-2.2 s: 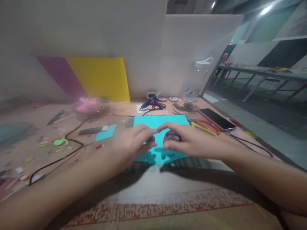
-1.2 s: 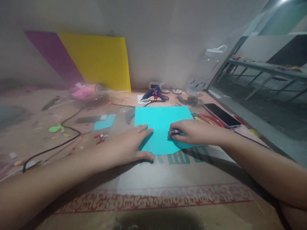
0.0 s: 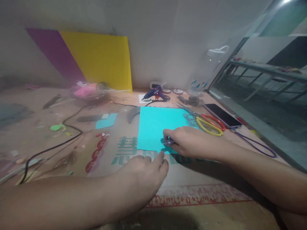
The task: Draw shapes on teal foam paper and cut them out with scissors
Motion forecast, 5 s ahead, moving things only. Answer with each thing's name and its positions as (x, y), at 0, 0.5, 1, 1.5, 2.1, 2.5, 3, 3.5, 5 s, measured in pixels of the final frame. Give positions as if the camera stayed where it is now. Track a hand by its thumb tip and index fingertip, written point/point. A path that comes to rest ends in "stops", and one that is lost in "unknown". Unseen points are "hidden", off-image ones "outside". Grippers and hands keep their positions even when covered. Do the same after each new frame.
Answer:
purple mechanical pencil: (169, 142) (168, 140) (168, 144) (165, 139) (167, 137) (166, 136) (168, 142) (165, 138) (176, 124)
left hand: (155, 175)/(162, 167) (154, 149)/(160, 130) (154, 150)/(160, 133) (154, 150)/(161, 134) (153, 150)/(161, 134) (153, 151)/(160, 134) (154, 150)/(160, 134) (154, 151)/(160, 134) (139, 119)/(132, 124)
right hand: (169, 144)/(167, 143) (168, 143)/(168, 143) (167, 148)/(165, 148) (164, 142)/(161, 141) (166, 141)/(163, 141) (166, 139)/(162, 139) (165, 148)/(163, 147) (164, 142)/(161, 141) (165, 132)/(162, 125)

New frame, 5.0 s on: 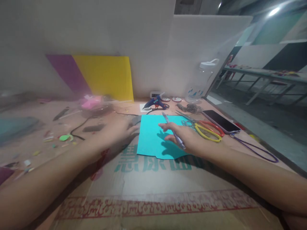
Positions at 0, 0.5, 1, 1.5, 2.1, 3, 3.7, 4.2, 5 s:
purple mechanical pencil: (174, 132) (169, 142) (178, 151) (206, 105) (185, 120) (193, 132) (178, 144) (181, 137) (181, 138)
left hand: (140, 127)/(134, 132) (147, 131)/(139, 135) (142, 128)/(137, 130) unknown
right hand: (164, 139)/(162, 133) (162, 158)/(165, 149) (167, 161)/(169, 164) (187, 114)/(191, 113) (176, 121)/(177, 125) (169, 134)/(180, 137) (175, 138)/(171, 144) (191, 113)/(197, 131) (192, 117)/(199, 133)

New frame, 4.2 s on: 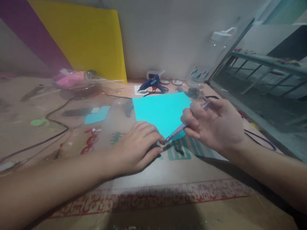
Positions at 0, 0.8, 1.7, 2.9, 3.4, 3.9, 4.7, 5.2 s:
purple mechanical pencil: (186, 125) (185, 126) (188, 120) (197, 121) (194, 121) (193, 121) stops
left hand: (162, 148)/(162, 146) (163, 147)/(160, 148) (143, 123)/(144, 124) stops
right hand: (204, 94)/(207, 118) (203, 99)/(208, 120) (179, 113)/(166, 118) (167, 124)/(175, 126) (171, 124)/(180, 126) (170, 125)/(179, 126) (167, 127)/(176, 129) (171, 126)/(179, 127)

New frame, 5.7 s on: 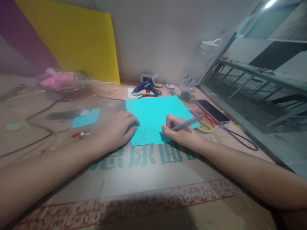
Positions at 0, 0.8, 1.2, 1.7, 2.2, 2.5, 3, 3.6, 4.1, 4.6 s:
purple mechanical pencil: (183, 125) (187, 122) (185, 123) (186, 124) (190, 134) (188, 141) (176, 147) (173, 140) (176, 142) (173, 138)
right hand: (162, 127)/(171, 129) (163, 120)/(166, 125) (162, 121)/(166, 125) (162, 122)/(165, 127) (166, 122)/(157, 124) (163, 130)/(163, 130) (167, 138)/(163, 140) (162, 136)/(160, 137) (162, 137)/(162, 138) (163, 132)/(162, 133)

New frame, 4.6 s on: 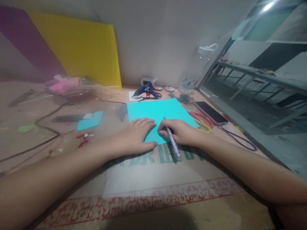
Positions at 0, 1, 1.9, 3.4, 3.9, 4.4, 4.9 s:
purple mechanical pencil: (172, 139) (170, 143) (177, 144) (187, 140) (180, 130) (192, 125) (185, 127)
left hand: (156, 144)/(155, 125) (156, 145)/(156, 125) (157, 145)/(157, 125) (165, 139)/(167, 131) unknown
right hand: (162, 134)/(162, 135) (163, 136)/(162, 138) (163, 138)/(163, 140) (161, 131)/(170, 129) (163, 121)/(169, 127) (171, 115)/(162, 125) (159, 129)/(168, 130)

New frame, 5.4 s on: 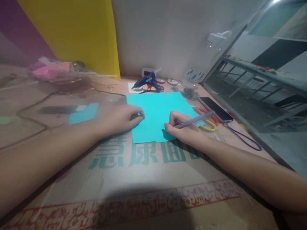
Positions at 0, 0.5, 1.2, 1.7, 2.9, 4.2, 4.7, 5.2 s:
right hand: (165, 125)/(175, 127) (163, 125)/(174, 127) (165, 127)/(175, 128) (165, 125)/(174, 127) (165, 124)/(174, 126) (167, 125)/(175, 127) (167, 127)/(175, 128) (161, 123)/(169, 125)

